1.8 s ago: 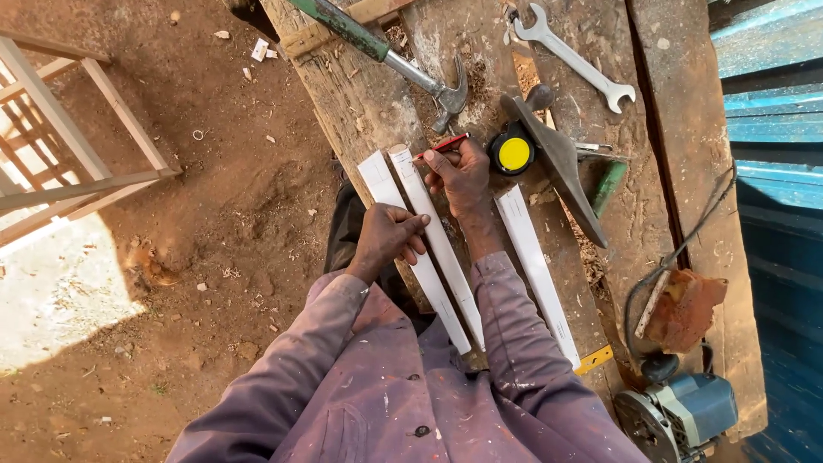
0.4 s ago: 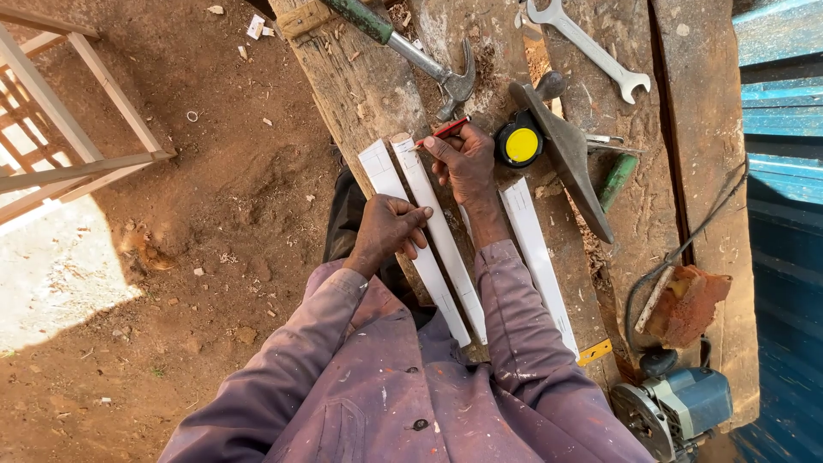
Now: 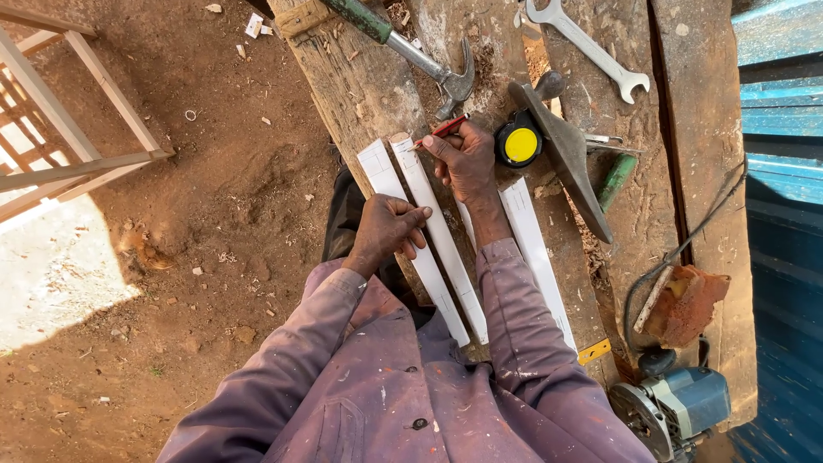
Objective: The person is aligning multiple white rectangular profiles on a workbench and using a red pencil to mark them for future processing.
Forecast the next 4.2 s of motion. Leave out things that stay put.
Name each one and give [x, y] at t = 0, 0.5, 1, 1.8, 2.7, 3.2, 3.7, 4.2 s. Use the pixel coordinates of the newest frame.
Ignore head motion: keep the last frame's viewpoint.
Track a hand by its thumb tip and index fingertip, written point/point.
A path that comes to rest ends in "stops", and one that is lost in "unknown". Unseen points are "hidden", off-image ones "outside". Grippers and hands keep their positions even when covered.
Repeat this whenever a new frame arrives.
red pencil: [440, 132] [440, 132] [441, 135] [440, 137] [438, 130] [481, 219] [495, 282] [490, 279]
right hand: [426, 139]/[437, 136] [425, 136]/[436, 133] [428, 142]/[437, 139] [428, 144]/[438, 141] [425, 138]/[433, 134] [468, 225]/[478, 221] [484, 285]/[492, 282] [480, 283]/[487, 281]

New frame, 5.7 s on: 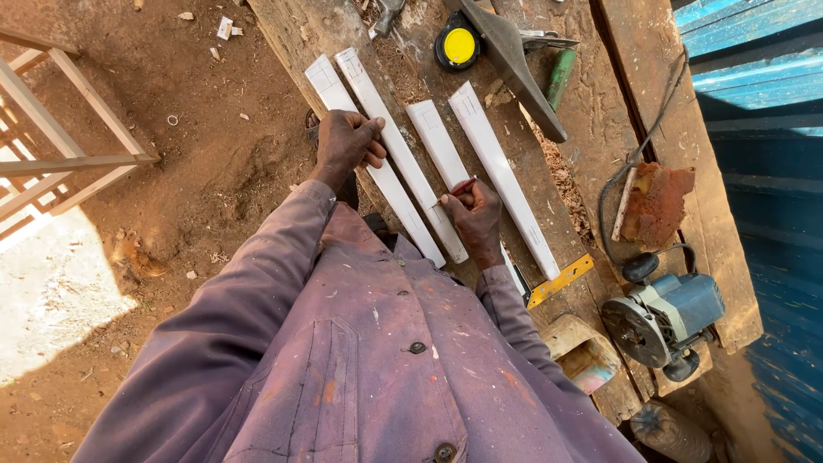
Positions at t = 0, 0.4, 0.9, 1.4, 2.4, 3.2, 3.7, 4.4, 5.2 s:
red pencil: [455, 192] [495, 220] [508, 231] [638, 244] [620, 110] [613, 134] [608, 131] [486, 232] [463, 250]
white rectangular wooden strip: [377, 165] [377, 165] [379, 166] [433, 155] [501, 146] [507, 150] [502, 148] [409, 100] [404, 121]
left hand: [383, 122]/[381, 138] [383, 124]/[382, 141] [373, 172]/[387, 165] [408, 172]/[411, 137] [506, 194]/[499, 166] [511, 199]/[503, 167] [504, 196]/[498, 169] [414, 111]/[404, 121] [408, 126]/[400, 138]
right hand: [449, 197]/[455, 194] [483, 224]/[493, 221] [495, 227]/[502, 229] [622, 231]/[632, 235] [597, 100]/[610, 100] [584, 123]/[594, 127] [577, 121]/[586, 128] [466, 236]/[476, 235] [445, 254]/[456, 248]

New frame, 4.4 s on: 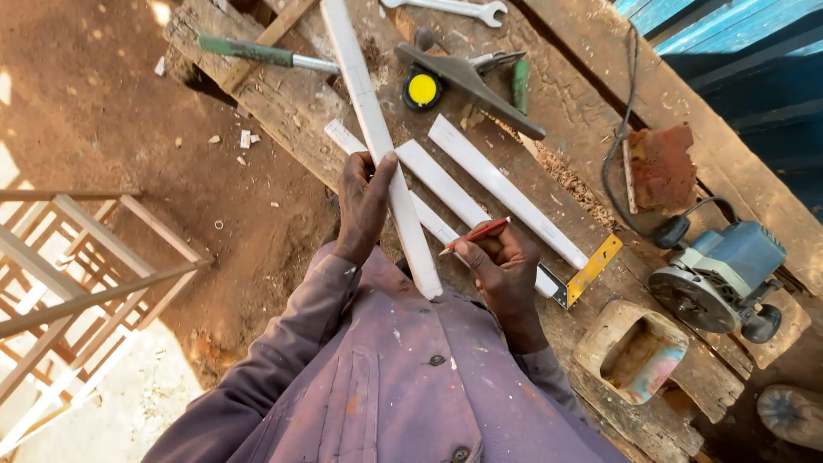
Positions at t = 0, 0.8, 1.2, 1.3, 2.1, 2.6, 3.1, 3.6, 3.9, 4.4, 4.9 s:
red pencil: [475, 235] [465, 260] [465, 263] [467, 262] [549, 215] [572, 213] [582, 222] [574, 220] [567, 219] [582, 226] [568, 217]
white rectangular wooden strip: [382, 148] [387, 169] [389, 171] [392, 171] [327, 187] [370, 164] [388, 224] [388, 220] [391, 218] [343, 173] [340, 171]
white rectangular wooden strip: [410, 198] [410, 198] [410, 198] [410, 198] [410, 198] [410, 198] [410, 198] [407, 200] [405, 205] [356, 162] [354, 162]
left hand: [384, 154]/[383, 165] [388, 168]/[387, 181] [393, 171]/[391, 183] [392, 171]/[391, 183] [339, 187]/[329, 202] [363, 201]/[364, 164] [376, 228]/[393, 226] [388, 210]/[404, 191] [384, 201]/[399, 194] [331, 167]/[353, 152] [356, 173]/[364, 157]
right hand: [457, 244]/[467, 241] [449, 267]/[459, 260] [447, 270]/[457, 263] [447, 270]/[458, 262] [534, 216]/[546, 215] [553, 211]/[567, 210] [562, 215]/[576, 220] [554, 215]/[566, 218] [547, 215]/[561, 218] [563, 222]/[576, 225] [549, 214]/[563, 217]

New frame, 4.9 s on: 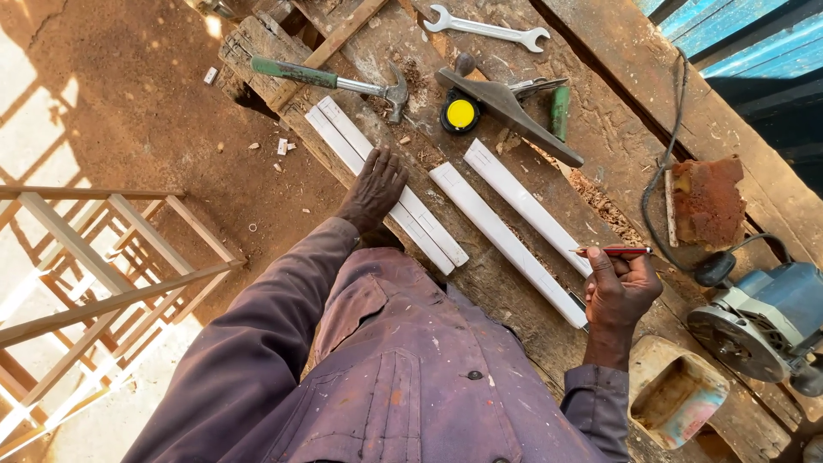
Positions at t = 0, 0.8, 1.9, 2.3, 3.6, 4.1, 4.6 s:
red pencil: [611, 251] [602, 247] [615, 259] [606, 249] [620, 140] [631, 131] [638, 135]
white rectangular wooden strip: [508, 244] [508, 244] [508, 244] [513, 244] [516, 220] [517, 228] [525, 233]
left hand: [394, 191]/[403, 176] [394, 176]/[401, 176] [392, 207]/[414, 185] [504, 222]/[490, 233] [511, 176]/[512, 167] [526, 197]/[510, 189] [529, 196]/[519, 193]
right hand: [590, 246]/[604, 250] [583, 244]/[597, 246] [595, 251]/[607, 254] [590, 244]/[603, 246] [586, 145]/[607, 139] [601, 133]/[616, 128] [606, 134]/[625, 128]

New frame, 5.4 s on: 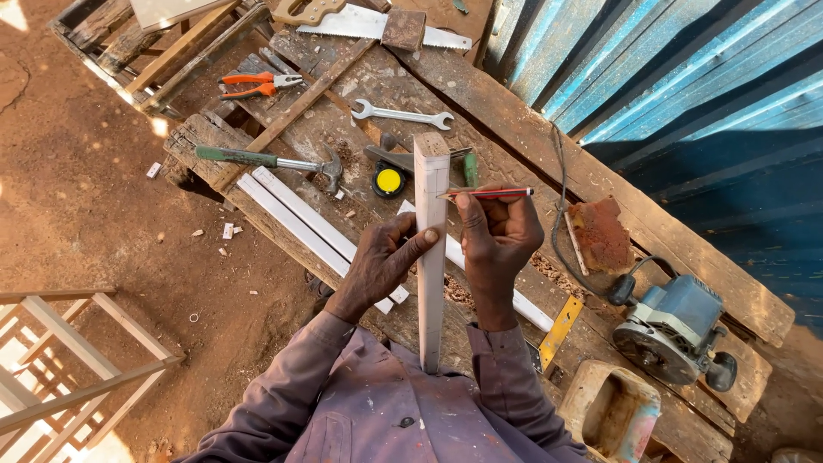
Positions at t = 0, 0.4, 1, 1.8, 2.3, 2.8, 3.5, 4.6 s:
red pencil: [485, 193] [486, 179] [471, 222] [428, 277] [427, 272] [431, 274] [442, 299] [541, 293]
white rectangular wooden strip: [431, 255] [430, 257] [413, 249] [370, 230] [378, 233] [383, 234] [340, 228] [417, 273]
left hand: [429, 228]/[430, 231] [429, 228]/[429, 231] [414, 245]/[411, 249] [368, 230]/[382, 234] [364, 239]/[382, 244] [372, 237]/[388, 243] [348, 231]/[354, 238] [446, 284]/[434, 301]
right hand: [463, 195]/[478, 192] [461, 181]/[477, 176] [449, 224]/[464, 218] [409, 289]/[417, 279] [410, 281]/[420, 271] [413, 282]/[420, 273] [426, 305]/[437, 302] [527, 290]/[535, 293]

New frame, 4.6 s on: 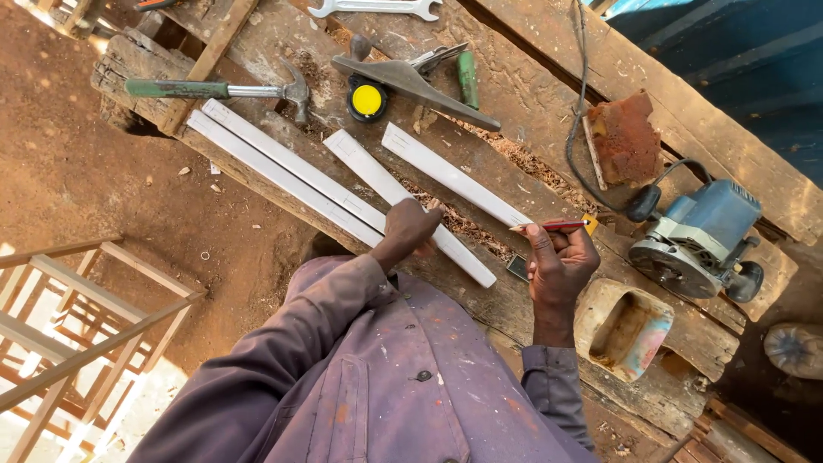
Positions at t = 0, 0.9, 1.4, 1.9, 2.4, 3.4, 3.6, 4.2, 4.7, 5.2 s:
red pencil: [549, 226] [569, 224] [460, 227] [453, 228] [450, 241] [446, 231] [466, 178] [478, 80] [498, 93] [497, 105]
white rectangular wooden strip: [468, 188] [499, 149] [408, 123] [399, 123] [388, 121] [360, 114] [345, 126] [399, 171] [416, 171] [419, 172]
left hand: [444, 217]/[432, 235] [454, 187]/[432, 177] [395, 153]/[418, 168] [400, 154]/[412, 170] [392, 151]/[405, 167] [376, 174]/[382, 186] [359, 160]/[370, 153] [391, 211]/[410, 197] [401, 213]/[419, 203] [404, 215]/[421, 198]
right hand: [533, 223]/[543, 225] [548, 220]/[559, 221] [440, 233]/[453, 227] [431, 231]/[444, 225] [428, 242]/[439, 237] [428, 237]/[440, 234] [448, 187]/[455, 182] [447, 81]/[465, 78] [464, 90]/[479, 88] [465, 106]/[480, 106]

